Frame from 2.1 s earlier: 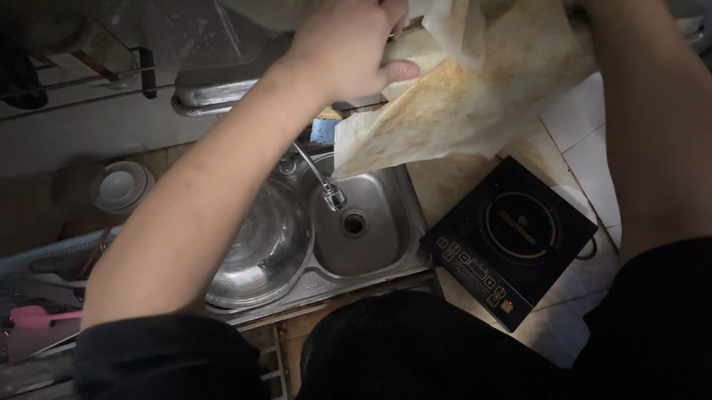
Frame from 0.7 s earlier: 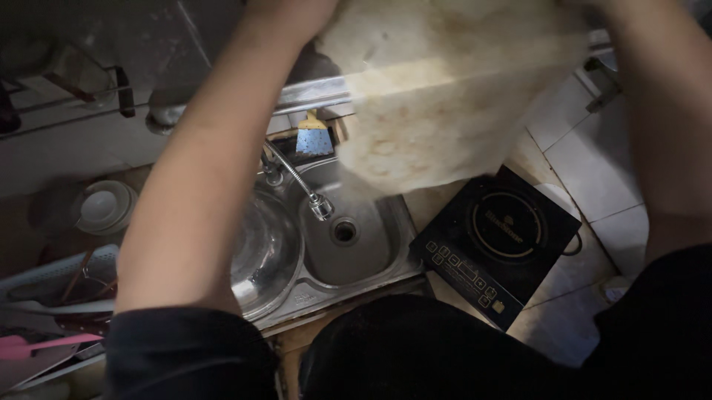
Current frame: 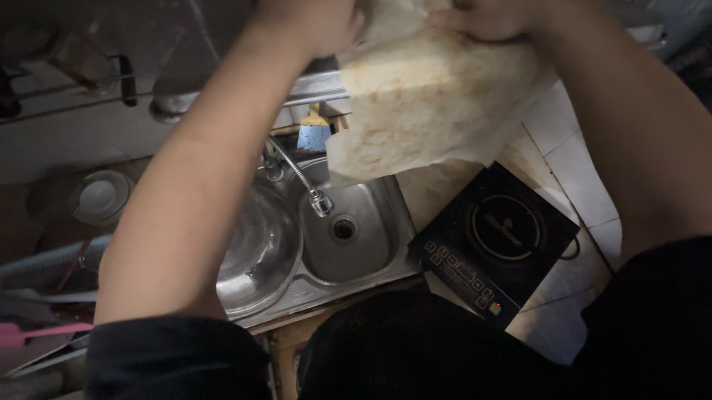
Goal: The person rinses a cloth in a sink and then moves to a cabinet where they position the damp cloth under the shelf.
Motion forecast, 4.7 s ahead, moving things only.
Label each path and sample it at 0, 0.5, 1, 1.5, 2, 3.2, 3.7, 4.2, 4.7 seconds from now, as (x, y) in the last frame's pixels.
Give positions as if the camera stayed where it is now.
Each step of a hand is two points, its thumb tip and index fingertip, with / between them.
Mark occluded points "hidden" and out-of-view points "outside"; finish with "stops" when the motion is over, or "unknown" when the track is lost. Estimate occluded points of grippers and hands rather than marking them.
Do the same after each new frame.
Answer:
stained cream cloth: (434, 94) (408, 121) hidden hidden hidden hidden hidden hidden hidden
stained cream cloth with a tear: hidden hidden (182, 310) (182, 310) outside outside outside outside outside
right hand: (441, 14)/(448, 28) (491, 68)/(490, 59) (335, 295)/(335, 294) (228, 324)/(225, 313) outside outside outside outside outside

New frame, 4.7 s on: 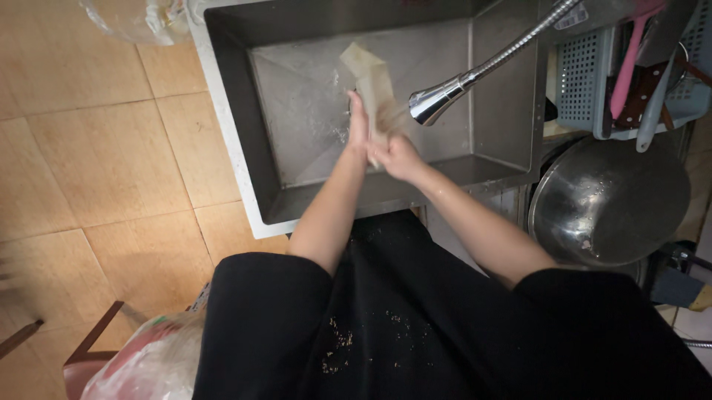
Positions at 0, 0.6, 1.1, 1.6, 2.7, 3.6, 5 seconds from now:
stained cream cloth with a tear: (373, 91) (382, 94) (337, 124) (386, 126) (342, 88) (347, 90) (356, 90)
red mesh scrubber: outside outside outside outside (391, 108) (436, 89) (452, 59)
left hand: (352, 90)/(387, 93) (372, 89)/(385, 94) (284, 119)/(298, 121) (349, 159)/(351, 162) (306, 112)/(307, 123) (295, 94)/(292, 92) (329, 124)/(307, 60)
right hand: (368, 144)/(374, 150) (394, 125)/(393, 121) (370, 100)/(368, 98) (486, 87)/(484, 94) (404, 103)/(403, 98) (447, 68)/(439, 66) (407, 60)/(416, 42)

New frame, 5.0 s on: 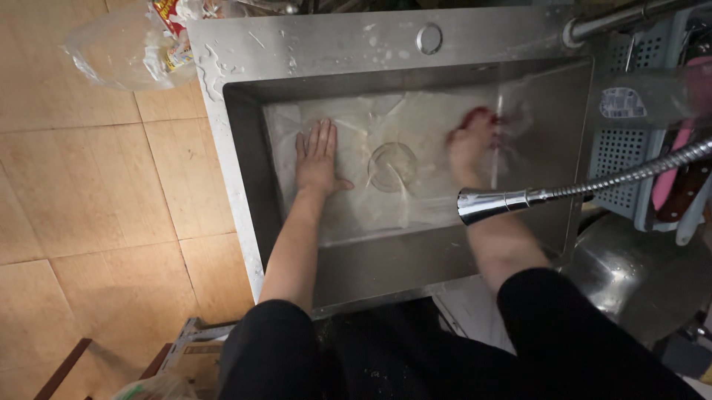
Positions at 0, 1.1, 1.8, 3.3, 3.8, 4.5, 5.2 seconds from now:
stained cream cloth with a tear: (384, 161) (379, 157) (382, 161) (372, 174) (395, 176) (391, 170) (382, 159)
red mesh scrubber: (478, 122) (387, 193) (456, 136) (480, 213) (318, 163) (421, 144) (392, 125)
left hand: (348, 190)/(329, 122) (322, 216)/(305, 161) (324, 219)/(307, 162) (334, 239)/(333, 227) (344, 203)/(327, 168) (350, 205)/(330, 157) (340, 201)/(320, 137)
right hand: (435, 126)/(448, 109) (393, 219)/(390, 204) (436, 157)/(447, 133) (488, 197)/(488, 197) (342, 181)/(342, 174) (420, 153)/(429, 127) (388, 154)/(399, 118)

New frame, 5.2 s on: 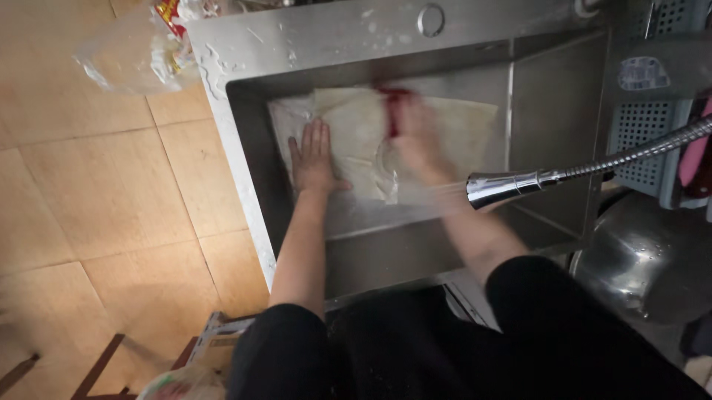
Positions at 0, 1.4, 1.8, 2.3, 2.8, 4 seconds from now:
stained cream cloth with a tear: (389, 144) (407, 146) (386, 154) (380, 193) (415, 181) (393, 185)
red mesh scrubber: (398, 109) (494, 163) stops
left hand: (349, 189)/(325, 125) (400, 132)/(391, 89) (396, 155)/(389, 151) (369, 195)/(372, 192) (394, 147)/(416, 147) (415, 170)/(407, 166)
right hand: (395, 139)/(405, 101) (523, 105)/(522, 93) (609, 49)/(665, 21) (400, 179)/(398, 170) (443, 242)/(439, 233) (415, 176)/(427, 151)

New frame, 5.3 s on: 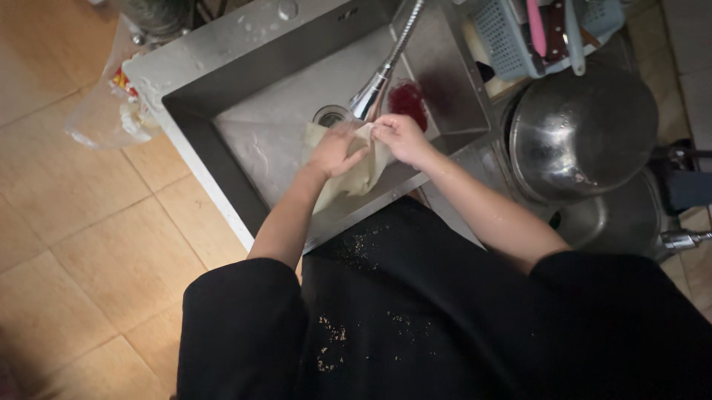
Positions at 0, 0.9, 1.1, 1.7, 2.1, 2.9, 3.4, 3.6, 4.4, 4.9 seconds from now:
stained cream cloth with a tear: (350, 167) (393, 154) (412, 147) (410, 129) (336, 152) (397, 122) (351, 149) (350, 166) (307, 146) (302, 102)
left hand: (362, 152)/(359, 124) (383, 160)/(381, 144) (370, 147)/(367, 130) (374, 136)/(366, 127) (288, 139)/(281, 136) (340, 131)/(337, 128) (323, 120)/(326, 120) (331, 108)/(331, 108) (305, 89)/(289, 71) (235, 125)/(226, 109)
right hand: (373, 132)/(370, 135) (415, 105)/(423, 122) (435, 97)/(439, 113) (419, 85)/(420, 99) (393, 141)/(398, 141) outside outside (429, 25)/outside (318, 100)/(310, 64) (350, 40)/(346, 39)

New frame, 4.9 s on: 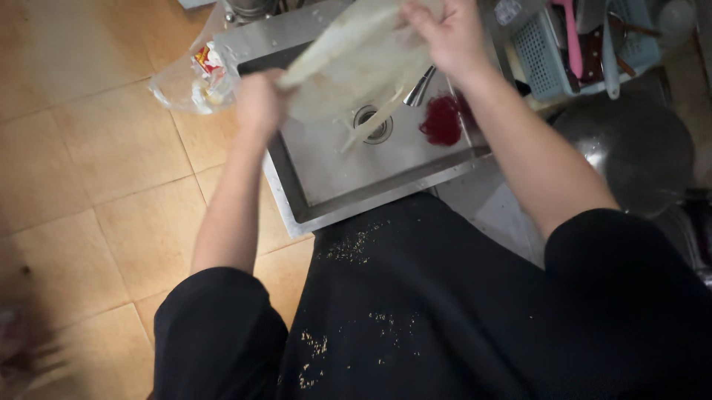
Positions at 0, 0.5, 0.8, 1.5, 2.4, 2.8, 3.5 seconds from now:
stained cream cloth with a tear: (356, 64) (384, 78) (646, 149) outside outside outside outside
left hand: (294, 81)/(290, 67) (288, 21)/outside (541, 66)/(549, 59) outside outside outside outside
right hand: (407, 9)/(404, 9) (501, 75)/(501, 64) outside outside outside outside outside

